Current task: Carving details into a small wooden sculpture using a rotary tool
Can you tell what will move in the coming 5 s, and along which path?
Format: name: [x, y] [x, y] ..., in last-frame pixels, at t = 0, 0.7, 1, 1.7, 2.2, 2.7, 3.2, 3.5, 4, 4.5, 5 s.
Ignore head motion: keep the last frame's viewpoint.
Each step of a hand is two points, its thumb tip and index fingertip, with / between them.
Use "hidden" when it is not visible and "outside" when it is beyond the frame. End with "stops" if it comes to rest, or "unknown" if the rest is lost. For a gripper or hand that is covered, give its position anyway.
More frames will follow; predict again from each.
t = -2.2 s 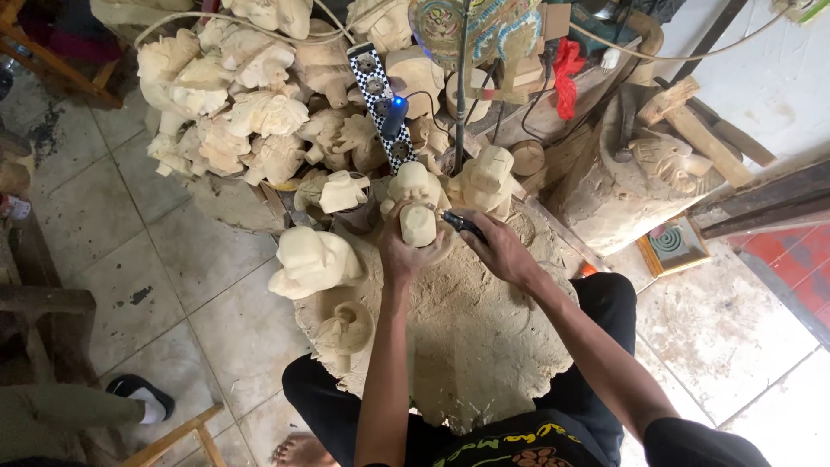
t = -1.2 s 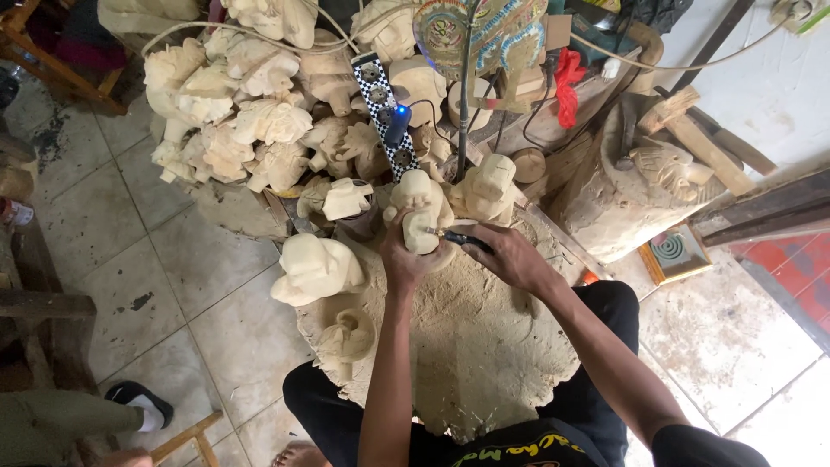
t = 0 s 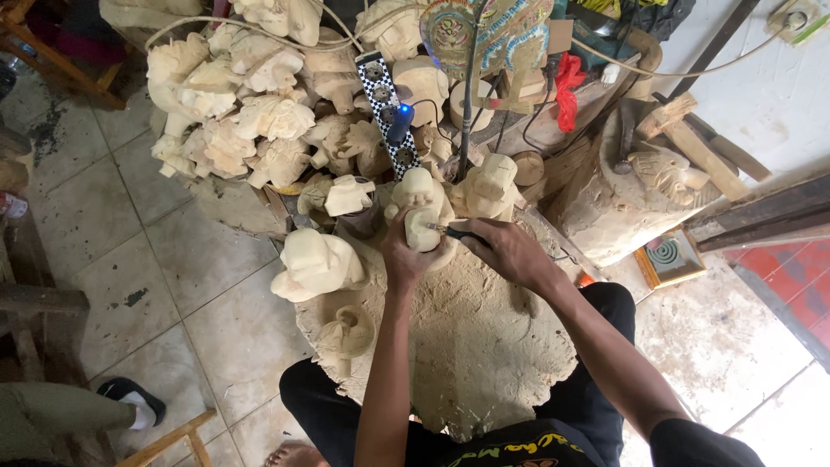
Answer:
black rotary tool: [469, 236] [463, 229] [463, 227] [463, 249] [459, 239] [466, 224] [465, 223] [463, 226] [459, 226] [459, 232] [456, 224]
right hand: [465, 245]/[460, 241] [458, 236]/[451, 231] [454, 233]/[448, 227] [452, 250]/[443, 248] [446, 248]/[446, 242] [460, 234]/[458, 237] [454, 229]/[455, 227] [451, 231]/[449, 232] [446, 230]/[442, 226] [440, 236]/[434, 232] [442, 227]/[436, 223]

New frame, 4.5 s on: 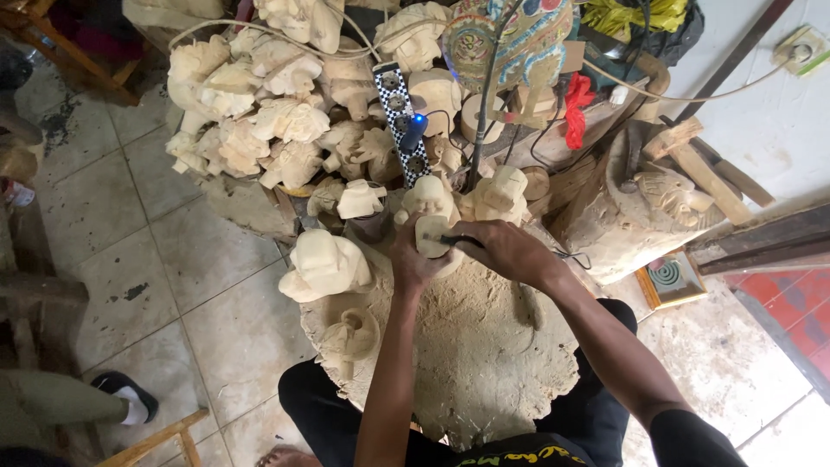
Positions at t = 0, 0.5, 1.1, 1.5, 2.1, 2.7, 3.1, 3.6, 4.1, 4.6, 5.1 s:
black rotary tool: [469, 240] [466, 232] [464, 225] [464, 218] [460, 213] [457, 220] [455, 219] [455, 233] [475, 223] [477, 237] [474, 240]
right hand: [451, 243]/[444, 239] [453, 235]/[447, 231] [451, 225]/[442, 220] [454, 221]/[445, 216] [454, 215]/[437, 210] [447, 221]/[434, 221] [444, 221]/[435, 221] [450, 238]/[439, 233] [463, 235]/[460, 225] [463, 246]/[466, 241] [462, 243]/[460, 236]

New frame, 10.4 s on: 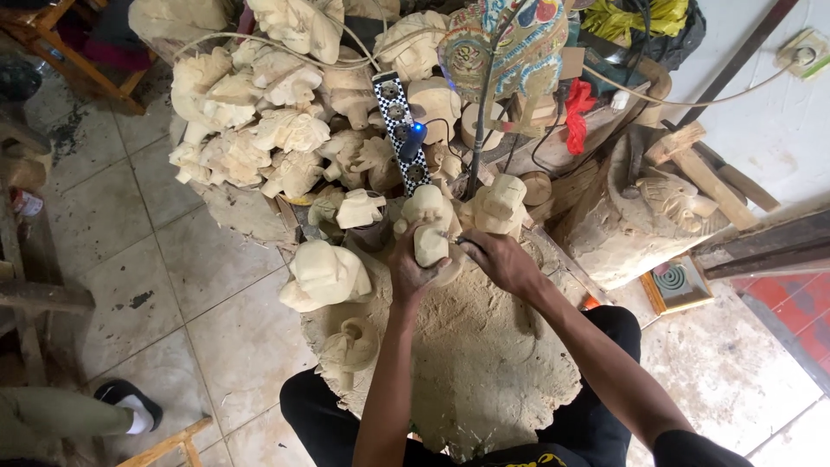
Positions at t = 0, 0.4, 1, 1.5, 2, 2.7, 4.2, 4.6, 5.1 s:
right hand: [463, 250]/[460, 248] [466, 251]/[465, 253] [459, 239]/[460, 239] [460, 254]/[460, 257] [463, 247]/[462, 246] [458, 243]/[459, 247] [457, 245]/[454, 245] [458, 236]/[459, 237] [458, 239]/[446, 235]

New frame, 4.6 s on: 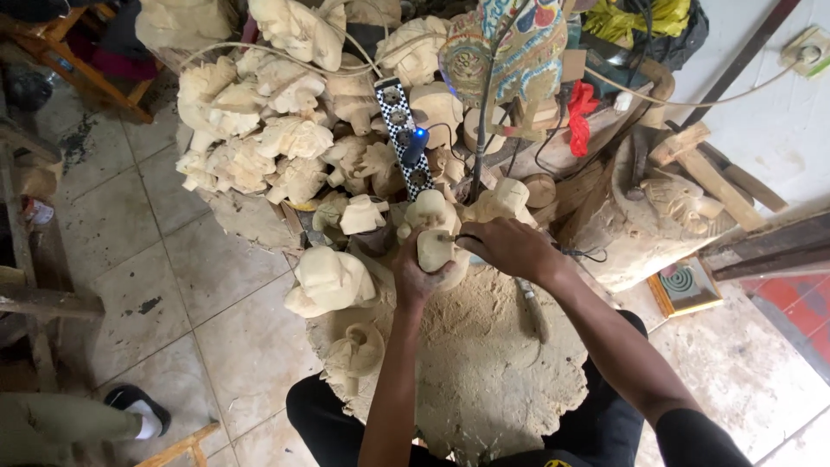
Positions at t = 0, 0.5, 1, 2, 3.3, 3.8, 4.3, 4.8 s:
small pale wooden sculpture: [434, 250] [434, 250] [433, 250] [434, 251] [437, 231] stops
left hand: [456, 264]/[424, 227] [456, 263]/[423, 228] [457, 262]/[424, 227] [454, 264]/[423, 229] [466, 243]/[423, 208] [459, 236]/[417, 209] stops
right hand: [459, 241]/[460, 241] [459, 244]/[447, 240] [467, 243]/[461, 241] [454, 248]/[452, 239] [473, 253]/[476, 245] [464, 249]/[465, 245] stops

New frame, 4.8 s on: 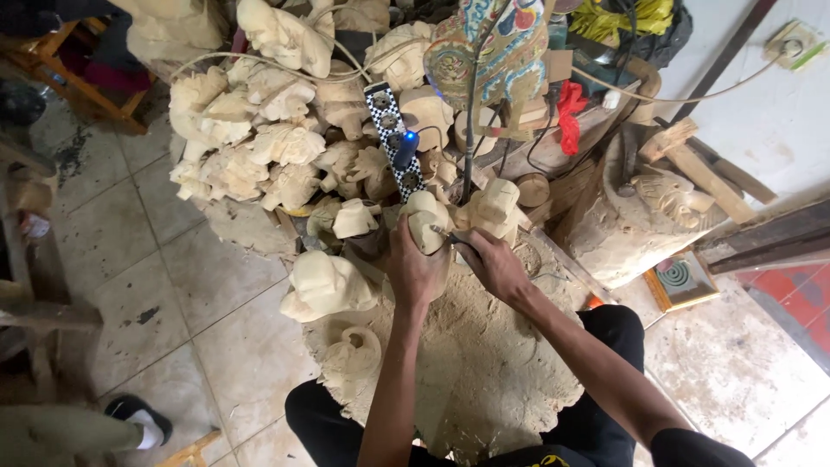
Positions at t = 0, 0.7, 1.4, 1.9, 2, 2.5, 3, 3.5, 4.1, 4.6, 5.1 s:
left hand: [451, 239]/[409, 213] [458, 249]/[418, 214] [456, 248]/[412, 214] [456, 253]/[411, 222] [453, 251]/[409, 225] [458, 256]/[421, 224] stops
right hand: [457, 249]/[457, 246] [466, 249]/[474, 249] [476, 250]/[481, 249] [460, 250]/[464, 247] [461, 256]/[463, 256] [464, 257]/[467, 256] [468, 257]/[473, 259] [466, 261]/[472, 263] [468, 262]/[472, 265] [471, 257]/[465, 250] [462, 252]/[452, 241]

